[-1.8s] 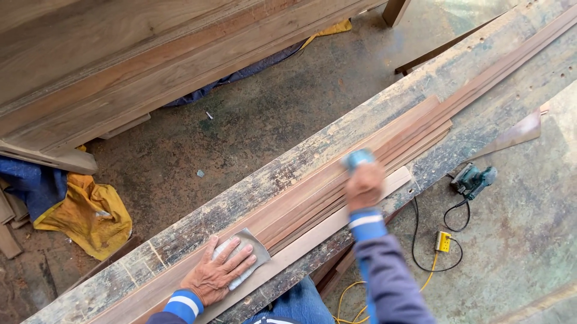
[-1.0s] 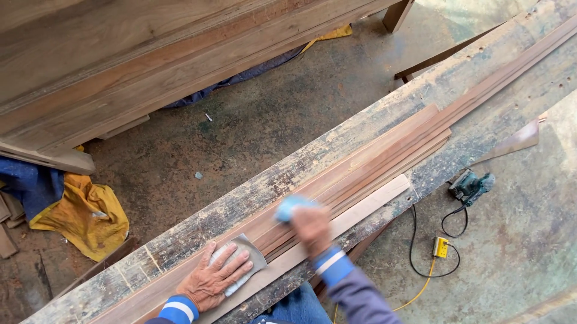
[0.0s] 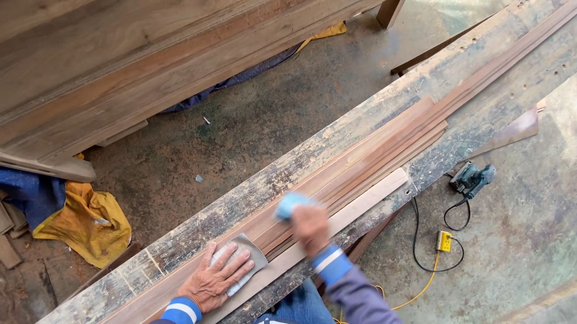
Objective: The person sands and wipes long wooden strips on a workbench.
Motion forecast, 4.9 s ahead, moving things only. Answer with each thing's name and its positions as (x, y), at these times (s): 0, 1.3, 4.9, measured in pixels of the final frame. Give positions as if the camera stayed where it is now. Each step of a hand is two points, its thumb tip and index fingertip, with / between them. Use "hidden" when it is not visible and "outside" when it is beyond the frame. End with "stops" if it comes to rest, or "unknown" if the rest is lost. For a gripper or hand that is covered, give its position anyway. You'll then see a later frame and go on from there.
folded blue sandpaper: (294, 207) (320, 197) (402, 137)
right hand: (296, 203)/(303, 212) (312, 204)/(312, 208) (408, 139)/(406, 141)

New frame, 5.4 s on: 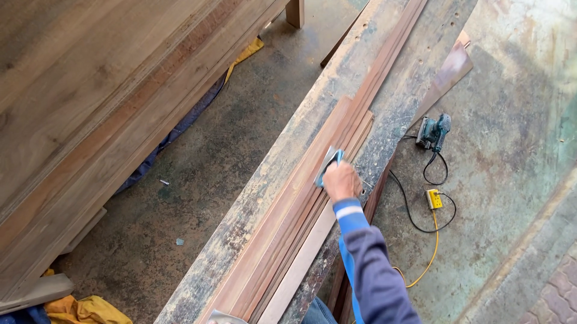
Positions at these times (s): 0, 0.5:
folded blue sandpaper: (330, 166) (321, 179)
right hand: (337, 167)/(334, 177) (327, 184)/(325, 193)

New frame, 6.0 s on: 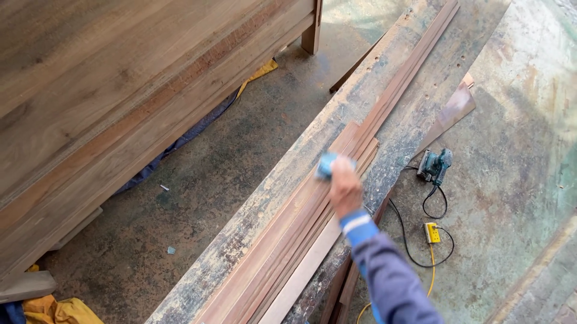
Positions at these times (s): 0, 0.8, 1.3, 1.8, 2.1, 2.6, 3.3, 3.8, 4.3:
folded blue sandpaper: (332, 166) (271, 273) (241, 318) (242, 301) (243, 298) outside outside outside outside
right hand: (326, 175)/(328, 173) (276, 262)/(277, 259) (254, 310)/(245, 299) (245, 307)/(241, 296) (245, 304)/(238, 295) outside outside outside outside

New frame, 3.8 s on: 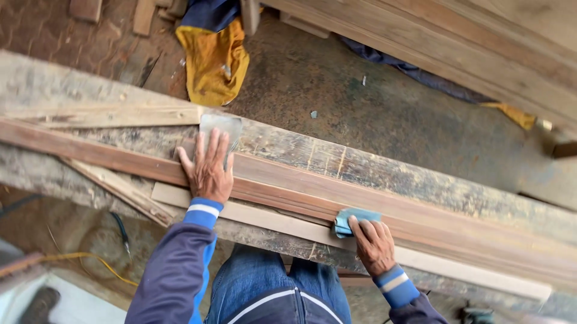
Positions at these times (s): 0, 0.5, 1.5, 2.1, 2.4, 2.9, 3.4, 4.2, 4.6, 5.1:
folded blue sandpaper: (355, 221) (324, 212) (271, 196) (285, 201) (286, 201) (297, 201) (352, 214) (300, 194) (287, 191) (293, 193)
grey sandpaper sheet: (220, 135) (220, 137) (222, 138) (221, 137) (222, 137) (215, 136) (211, 134) (211, 135) (209, 133) (204, 132)
left hand: (229, 156)/(223, 134) (233, 154)/(224, 131) (235, 159)/(223, 133) (234, 164)/(222, 132) (237, 164)/(224, 132) (206, 163)/(210, 131) (206, 157)/(207, 128) (206, 158)/(207, 130) (205, 158)/(204, 127) (205, 158)/(202, 126)
right hand: (357, 233)/(348, 215) (340, 225)/(323, 207) (288, 207)/(275, 196) (296, 212)/(283, 201) (291, 210)/(279, 199) (298, 211)/(288, 200) (351, 221)/(344, 212) (299, 202)/(292, 195) (283, 199)/(276, 190) (300, 207)/(291, 195)

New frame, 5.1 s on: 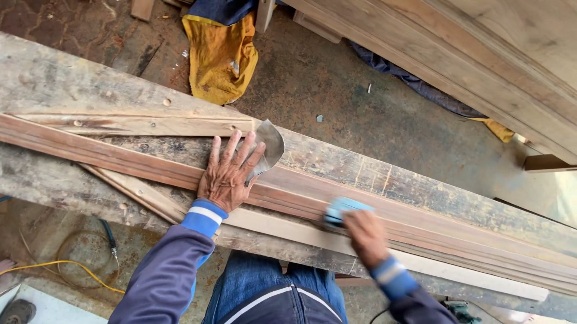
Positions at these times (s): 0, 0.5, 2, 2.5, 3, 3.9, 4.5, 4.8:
folded blue sandpaper: (345, 212) (324, 206) (417, 231) (427, 236) (458, 247) (534, 262) (535, 262) (474, 245)
grey sandpaper sheet: (261, 149) (263, 149) (363, 185) stops
left hand: (257, 175)/(263, 143) (257, 177)/(267, 147) (358, 206)/(372, 184) stops
right hand: (352, 227)/(344, 215) (337, 223)/(326, 214) (421, 244)/(419, 238) (434, 246)/(431, 242) (467, 255)/(465, 253) (533, 268)/(532, 262) (530, 267)/(527, 262) (484, 255)/(482, 249)

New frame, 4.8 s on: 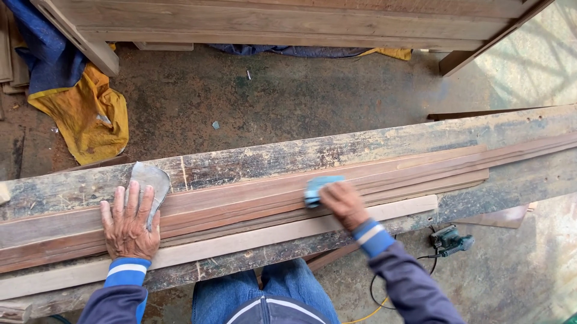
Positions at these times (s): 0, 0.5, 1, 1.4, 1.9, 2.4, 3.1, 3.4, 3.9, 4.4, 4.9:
folded blue sandpaper: (322, 190) (292, 202) (241, 213) (359, 189) (425, 168) (433, 164) (431, 163) (431, 164) (428, 164) (341, 175) (346, 178)
grey sandpaper sheet: (147, 190) (148, 191) (147, 191) (149, 191) (146, 191) (355, 184) (383, 183) (272, 207) (261, 210) (263, 206) (145, 233)
left hand: (158, 212)/(150, 188) (157, 213)/(149, 188) (158, 213)/(149, 188) (160, 214)/(151, 189) (157, 215)/(153, 189) (346, 200)/(369, 188) (362, 199)/(389, 187) (264, 220)/(301, 208) (239, 223)/(277, 215) (258, 228)/(280, 213) (150, 252)/(177, 234)
right hand: (337, 195)/(328, 190) (301, 210)/(294, 203) (253, 223)/(245, 220) (351, 196)/(347, 195) (426, 170)/(425, 169) (437, 168)/(437, 166) (435, 168)/(435, 166) (435, 168)/(435, 166) (432, 168)/(432, 167) (343, 183)/(343, 177) (342, 186)/(338, 186)

